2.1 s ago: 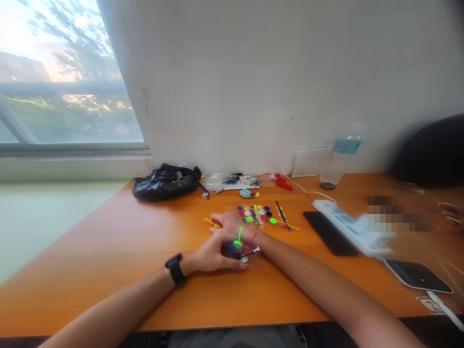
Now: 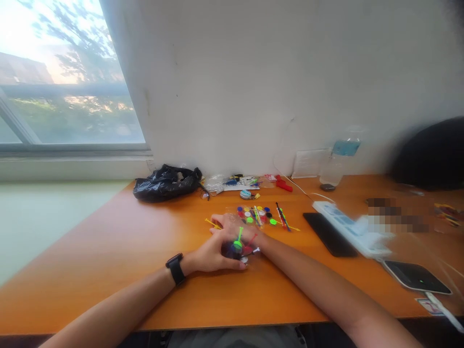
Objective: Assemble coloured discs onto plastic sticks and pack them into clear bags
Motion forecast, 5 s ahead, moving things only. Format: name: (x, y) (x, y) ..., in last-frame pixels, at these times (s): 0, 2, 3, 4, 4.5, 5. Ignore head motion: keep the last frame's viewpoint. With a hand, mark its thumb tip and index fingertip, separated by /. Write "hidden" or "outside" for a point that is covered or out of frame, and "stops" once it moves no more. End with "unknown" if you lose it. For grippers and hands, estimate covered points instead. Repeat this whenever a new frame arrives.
yellow stick with disc: (214, 224) hidden (241, 198) (245, 226) (243, 230) (243, 234)
right hand: (212, 232)/(218, 230) (218, 202)/(220, 208) (243, 202)/(236, 198) (250, 220)/(247, 224) (249, 225)/(249, 227) (247, 226)/(243, 230)

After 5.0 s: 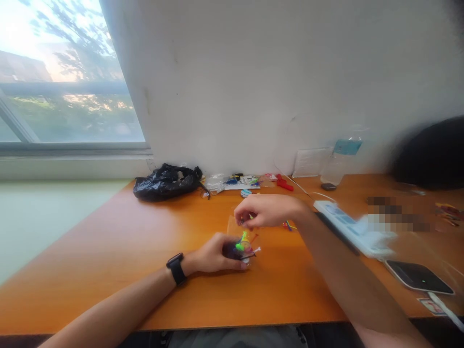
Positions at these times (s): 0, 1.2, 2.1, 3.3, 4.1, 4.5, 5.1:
clear plastic bag of coloured pieces: (242, 244) (236, 240) (235, 240) (233, 244) (230, 254) stops
yellow stick with disc: (245, 234) (241, 233) (237, 231) (237, 233) (234, 245) stops
left hand: (249, 269)/(247, 260) (249, 259)/(243, 257) (248, 253)/(244, 255) (226, 217)/(224, 221) (227, 216)/(224, 223) (220, 215)/(220, 214) (227, 217)/(225, 222)
right hand: (249, 226)/(245, 229) (243, 221)/(247, 233) (244, 226)/(247, 235) (246, 216)/(245, 225) (241, 218)/(239, 219) stops

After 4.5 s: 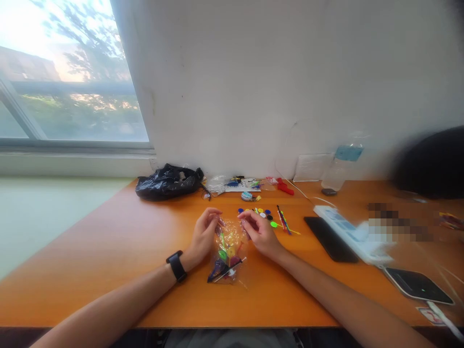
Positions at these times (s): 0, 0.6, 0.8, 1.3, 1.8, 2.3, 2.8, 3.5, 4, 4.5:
clear plastic bag of coloured pieces: (229, 253) (229, 254) (230, 257) (234, 262) (237, 255) (236, 253) (236, 254) (236, 255) (237, 257) (238, 258)
left hand: (220, 216)/(221, 215) (228, 218)/(226, 223) (229, 218)/(225, 226) (235, 226)/(232, 228) (229, 225)/(233, 223) (225, 225)/(232, 224) (230, 228)/(233, 226) (231, 225)/(231, 223) stops
right hand: (242, 220)/(239, 220) (243, 217)/(241, 222) (240, 220)/(240, 225) (237, 223)/(239, 227) (243, 221)/(237, 221) (247, 221)/(237, 223) (247, 222)/(238, 226) (240, 224)/(236, 221) (236, 227)/(234, 220) (236, 227)/(234, 224)

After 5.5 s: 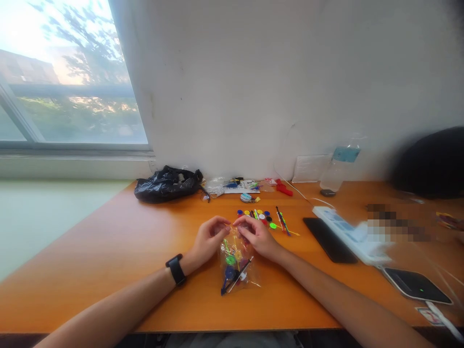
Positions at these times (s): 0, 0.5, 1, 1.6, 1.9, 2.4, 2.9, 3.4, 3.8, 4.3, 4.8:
clear plastic bag of coloured pieces: (238, 261) (238, 257) (238, 258) (234, 254) (235, 254) (234, 253) (232, 252) (231, 254) (231, 254) (233, 256) (232, 252)

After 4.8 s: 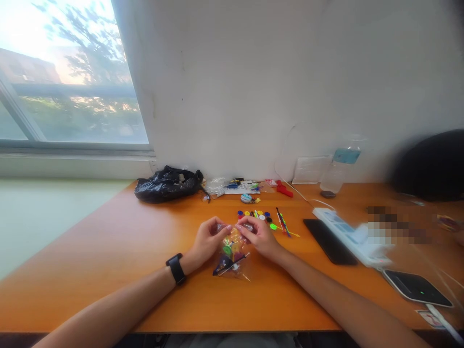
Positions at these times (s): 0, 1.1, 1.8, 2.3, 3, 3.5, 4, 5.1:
clear plastic bag of coloured pieces: (232, 252) (233, 251) (234, 247) (235, 249) (240, 214) (246, 194) (247, 184) (247, 184)
left hand: (233, 227)/(225, 233) (233, 225)/(226, 233) (228, 221)/(226, 228) (230, 229)/(230, 228) (219, 217)/(219, 212) (206, 214)/(215, 212) (228, 224)/(228, 229) (233, 234)/(234, 237)
right hand: (236, 226)/(239, 230) (237, 225)/(238, 229) (241, 220)/(239, 222) (239, 226)/(236, 225) (251, 210)/(248, 210) (261, 201)/(259, 200) (245, 219)/(243, 218) unknown

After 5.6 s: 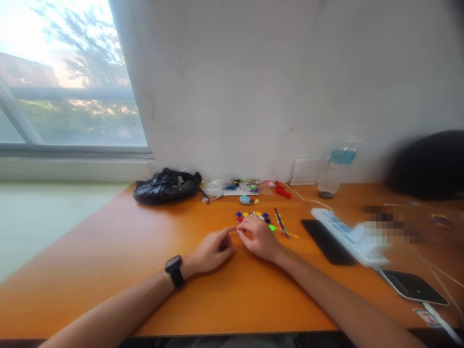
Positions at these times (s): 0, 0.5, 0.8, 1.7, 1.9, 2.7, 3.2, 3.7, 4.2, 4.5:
black disc: hidden (224, 249) (224, 249) (224, 249) (223, 249) (225, 252) (225, 251) (234, 248) (240, 246) hidden
black plastic stick: (252, 222) (252, 222) (252, 222) (252, 222) (252, 222) (252, 222) (251, 220) (246, 220) (241, 232) (239, 233)
left hand: (234, 247)/(239, 239) (235, 251)/(237, 254) (236, 252)/(237, 255) (234, 253)/(237, 254) (234, 253)/(237, 255) (234, 253)/(237, 256) (225, 257)/(239, 254) (232, 253)/(240, 247) (239, 254)/(245, 250) (238, 256)/(246, 252)
right hand: (241, 230)/(239, 234) (257, 218)/(256, 224) (257, 219)/(255, 223) (256, 218)/(255, 221) (256, 216)/(255, 219) (256, 221)/(255, 223) (254, 216)/(253, 218) (249, 216)/(248, 218) (243, 226)/(241, 229) (242, 228)/(240, 232)

